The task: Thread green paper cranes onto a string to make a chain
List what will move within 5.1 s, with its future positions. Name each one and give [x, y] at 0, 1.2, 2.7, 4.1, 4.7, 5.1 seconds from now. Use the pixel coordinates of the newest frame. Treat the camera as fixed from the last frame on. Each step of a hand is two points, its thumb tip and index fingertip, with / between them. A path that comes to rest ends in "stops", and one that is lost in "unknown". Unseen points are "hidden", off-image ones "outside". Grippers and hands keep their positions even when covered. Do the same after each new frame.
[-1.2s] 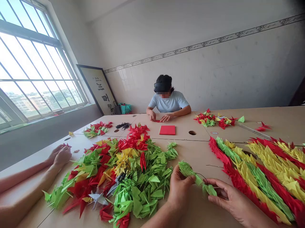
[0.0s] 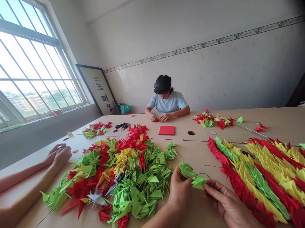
string of green paper cranes: [192, 175] [200, 180] [202, 186] [204, 182] [193, 180] [196, 182]
left hand: [199, 178]/[191, 170] [208, 190]/[204, 181] [208, 194]/[196, 173] [193, 173]/[216, 179] [203, 179]/[196, 176] [212, 189]/[199, 174]
right hand: [205, 186]/[206, 183] [206, 189]/[201, 171] [209, 193]/[198, 184] [203, 186]/[202, 176] [202, 191]/[196, 175] [205, 185]/[201, 182]

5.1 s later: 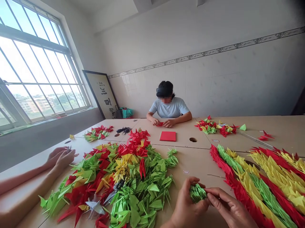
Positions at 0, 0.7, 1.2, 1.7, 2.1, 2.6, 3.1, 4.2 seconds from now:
string of green paper cranes: [198, 193] [202, 195] [204, 196] [206, 200] [209, 200] [209, 202] [211, 202] [212, 205]
left hand: [215, 201]/[201, 185] [218, 207]/[206, 192] [219, 211]/[203, 188] [226, 224]/[208, 189] [222, 214]/[213, 194] [225, 221]/[211, 191] [226, 224]/[207, 183] [216, 222]/[197, 177]
right hand: [208, 197]/[204, 193] [212, 198]/[206, 189] [214, 200]/[207, 187] [214, 203]/[206, 191] [215, 202]/[211, 195] [212, 203]/[211, 198] [213, 201]/[210, 190] [204, 208]/[198, 197]

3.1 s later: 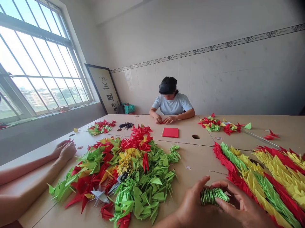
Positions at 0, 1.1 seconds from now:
left hand: [229, 217]/[210, 178] [217, 215]/[199, 172]
right hand: [216, 195]/[212, 185] [206, 202]/[200, 191]

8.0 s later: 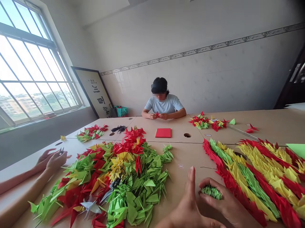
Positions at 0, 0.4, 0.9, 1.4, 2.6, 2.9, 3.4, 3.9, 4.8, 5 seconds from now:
string of green paper cranes: [212, 193] [206, 203] [202, 203] [190, 185] [191, 184] [192, 184] [194, 183] [195, 184] stops
left hand: outside/[192, 169] [205, 200]/[204, 186] [211, 207]/[208, 191] [196, 183]/[191, 174] [198, 185]/[191, 178] [199, 185]/[191, 178] [194, 184]/[191, 177] [199, 188]/[193, 180] [197, 185]/[189, 182] [192, 186]/[188, 181]
right hand: [203, 196]/[202, 191] [201, 208]/[190, 190] [202, 211]/[187, 178] [201, 184]/[198, 174] [200, 190]/[198, 186] [201, 185]/[199, 185] [206, 184]/[201, 178] [203, 185]/[198, 178] [206, 184]/[203, 179] [203, 184]/[201, 181]

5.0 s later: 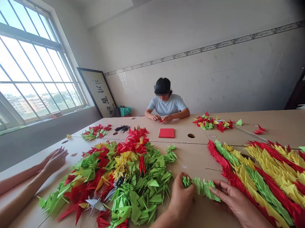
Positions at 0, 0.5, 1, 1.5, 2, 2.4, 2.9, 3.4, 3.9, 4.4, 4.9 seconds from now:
string of green paper cranes: [201, 187] [203, 190] [200, 190] [201, 193] [200, 192] [199, 195] [199, 197] [200, 194] [201, 193] [201, 193] [201, 197]
left hand: [197, 187]/[192, 183] [195, 189]/[193, 184] [192, 178]/[186, 177] [192, 177]/[185, 176] [192, 179]/[186, 176] [194, 180]/[188, 177] [198, 179]/[191, 178] [208, 191]/[196, 183] [198, 180]/[191, 176] [196, 180]/[190, 175] [188, 177]/[187, 169]
right hand: [208, 186]/[206, 183] [215, 191]/[219, 196] [218, 187]/[216, 179] [209, 197]/[223, 213] [206, 196]/[204, 196] [206, 192]/[200, 187] [206, 197]/[209, 204] [205, 190]/[202, 182] [209, 187]/[210, 192] [208, 188]/[203, 181] [200, 201]/[193, 187]

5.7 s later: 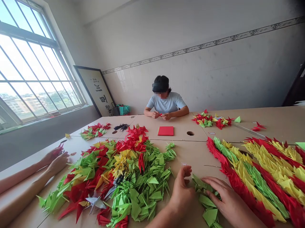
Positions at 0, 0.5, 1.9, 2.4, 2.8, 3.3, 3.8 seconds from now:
string of green paper cranes: [204, 195] [206, 201] hidden hidden hidden [215, 220] [212, 210]
left hand: [194, 191]/[192, 170] [188, 179]/[188, 165] [196, 224]/[197, 214] [197, 222]/[198, 215] [197, 222]/[199, 216] [197, 222]/[199, 216] [196, 219]/[198, 217]
right hand: [207, 188]/[199, 178] [209, 179]/[202, 172] unknown

